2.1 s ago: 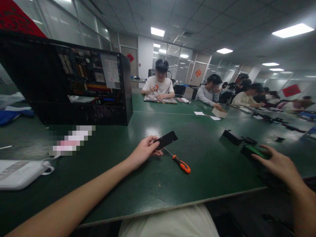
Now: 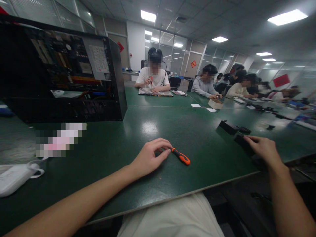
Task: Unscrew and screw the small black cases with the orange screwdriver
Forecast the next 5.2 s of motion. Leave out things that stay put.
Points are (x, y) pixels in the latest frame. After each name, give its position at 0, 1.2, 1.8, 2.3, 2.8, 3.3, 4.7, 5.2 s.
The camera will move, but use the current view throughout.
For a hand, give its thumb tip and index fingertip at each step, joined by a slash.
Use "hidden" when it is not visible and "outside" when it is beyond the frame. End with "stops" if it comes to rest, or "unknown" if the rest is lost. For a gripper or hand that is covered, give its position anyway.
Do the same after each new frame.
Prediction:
orange-handled screwdriver: (178, 154) (178, 154) (178, 154) (178, 154) (178, 154) (178, 154) (193, 134) (176, 122)
small black case with green circuit board: (228, 128) (228, 128) (228, 128) (228, 128) (224, 126) (216, 121) (163, 147) (163, 148)
flat black case lid: (244, 139) hidden (240, 134) hidden hidden hidden (244, 139) (244, 139)
flat black case lid: (229, 125) (229, 125) (229, 125) (229, 125) (224, 123) (216, 118) (162, 144) (162, 144)
left hand: (170, 151)/(174, 151) (170, 152)/(174, 153) (170, 150)/(174, 152) (159, 144)/(166, 140) (160, 143)/(165, 137) (162, 142)/(166, 133) (167, 150)/(167, 143) (168, 149)/(169, 142)

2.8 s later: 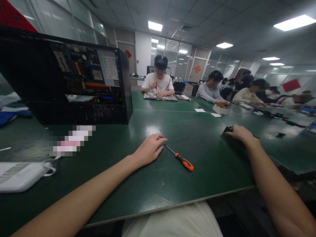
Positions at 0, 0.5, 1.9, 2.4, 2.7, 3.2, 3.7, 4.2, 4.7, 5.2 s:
orange-handled screwdriver: (181, 159) (181, 159) (198, 140) (180, 127) (179, 128) (175, 129) (172, 130) (170, 134) stops
small black case with green circuit board: (229, 132) (221, 127) (167, 152) stops
flat black case lid: (230, 129) (222, 124) (166, 148) stops
left hand: (164, 147)/(169, 141) (166, 146)/(170, 138) (171, 154)/(171, 147) (172, 154)/(173, 147) (172, 154)/(172, 146) (170, 155)/(170, 146) (166, 154)/(166, 146) (164, 155)/(165, 146) stops
right hand: (227, 132)/(233, 131) (220, 129)/(224, 126) (200, 144)/(199, 141) (179, 123)/(180, 120) (178, 124)/(178, 121) (175, 127)/(170, 123) (174, 127)/(170, 124) (172, 131)/(167, 130) (170, 128)/(168, 128) (165, 127)/(167, 125)

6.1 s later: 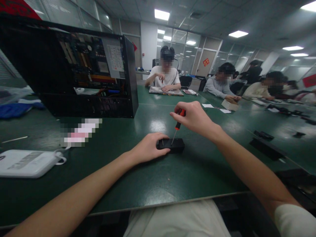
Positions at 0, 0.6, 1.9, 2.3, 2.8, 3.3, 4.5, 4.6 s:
orange-handled screwdriver: (178, 125) (177, 130) (202, 136) (197, 141) (191, 146) (190, 154) stops
left hand: (169, 150)/(170, 142) (169, 150)/(170, 142) (179, 154)/(181, 145) (179, 158)/(183, 147) (176, 152)/(176, 142) (176, 151)/(175, 143) (172, 149)/(171, 141) (172, 149)/(172, 141)
right hand: (171, 115)/(176, 116) (175, 130)/(168, 122) (203, 138)/(197, 136) (198, 144)/(193, 143) (190, 150)/(186, 149) (192, 159)/(183, 152) (198, 158)/(191, 152) (200, 159)/(190, 153)

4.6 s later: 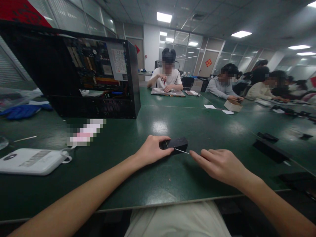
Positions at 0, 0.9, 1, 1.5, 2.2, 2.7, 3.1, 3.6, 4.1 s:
orange-handled screwdriver: (190, 154) (181, 152) (182, 151) (183, 151) (192, 135) (187, 141) (189, 142) (191, 144) (191, 144)
small black case with green circuit board: (175, 146) (176, 148) (176, 147) (176, 147) (175, 149) (175, 149) (174, 148) (212, 120) hidden
flat black case lid: (175, 142) (176, 144) (176, 144) (176, 143) (167, 139) (167, 140) stops
left hand: (173, 150)/(173, 142) (174, 152)/(173, 142) (174, 152)/(173, 142) (173, 152)/(174, 142) (164, 135)/(164, 135) (161, 135)/(163, 135) (161, 135)/(162, 135) (162, 138)/(164, 139) (165, 139)/(166, 140)
right hand: (200, 160)/(191, 154) (189, 156)/(181, 152) (189, 157)/(181, 153) (191, 155)/(184, 151) (194, 141)/(188, 134) (190, 145)/(185, 141) (180, 154)/(175, 137) (212, 125)/(212, 113) unknown

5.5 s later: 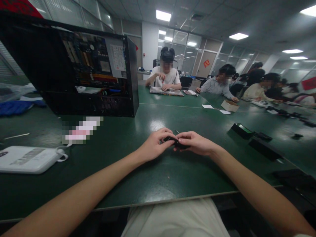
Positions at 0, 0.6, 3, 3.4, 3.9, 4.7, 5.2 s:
small black case with green circuit board: (265, 149) hidden hidden hidden (260, 147) (172, 145) (172, 145)
flat black case lid: (266, 145) hidden hidden hidden (262, 144) (172, 142) (172, 142)
flat black case lid: (177, 142) (235, 111) (241, 128) (239, 126) (243, 128) stops
left hand: (175, 141)/(179, 141) (171, 136)/(174, 128) (174, 143)/(178, 141) (175, 144)/(179, 143) (174, 143)/(178, 142) (173, 149)/(174, 141) (172, 148)/(173, 140)
right hand: (178, 141)/(173, 142) (230, 115)/(230, 114) (242, 129)/(244, 126) (238, 130)/(240, 128) (264, 148)/(271, 147) (176, 153)/(177, 146) (178, 150)/(179, 146)

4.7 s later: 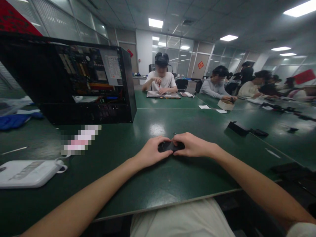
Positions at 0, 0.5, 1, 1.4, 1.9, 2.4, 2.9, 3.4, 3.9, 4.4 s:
left hand: (172, 153)/(173, 144) (171, 152)/(172, 143) (172, 151)/(172, 144) (177, 150)/(177, 143) (172, 148)/(173, 138) (74, 129)/(85, 119) (75, 131)/(80, 125) (74, 140)/(81, 130) (76, 139)/(84, 130) (76, 139)/(84, 129)
right hand: (175, 156)/(176, 148) (177, 153)/(178, 149) (182, 147)/(181, 145) (180, 148)/(180, 150) (183, 145)/(180, 142) (187, 139)/(185, 138) stops

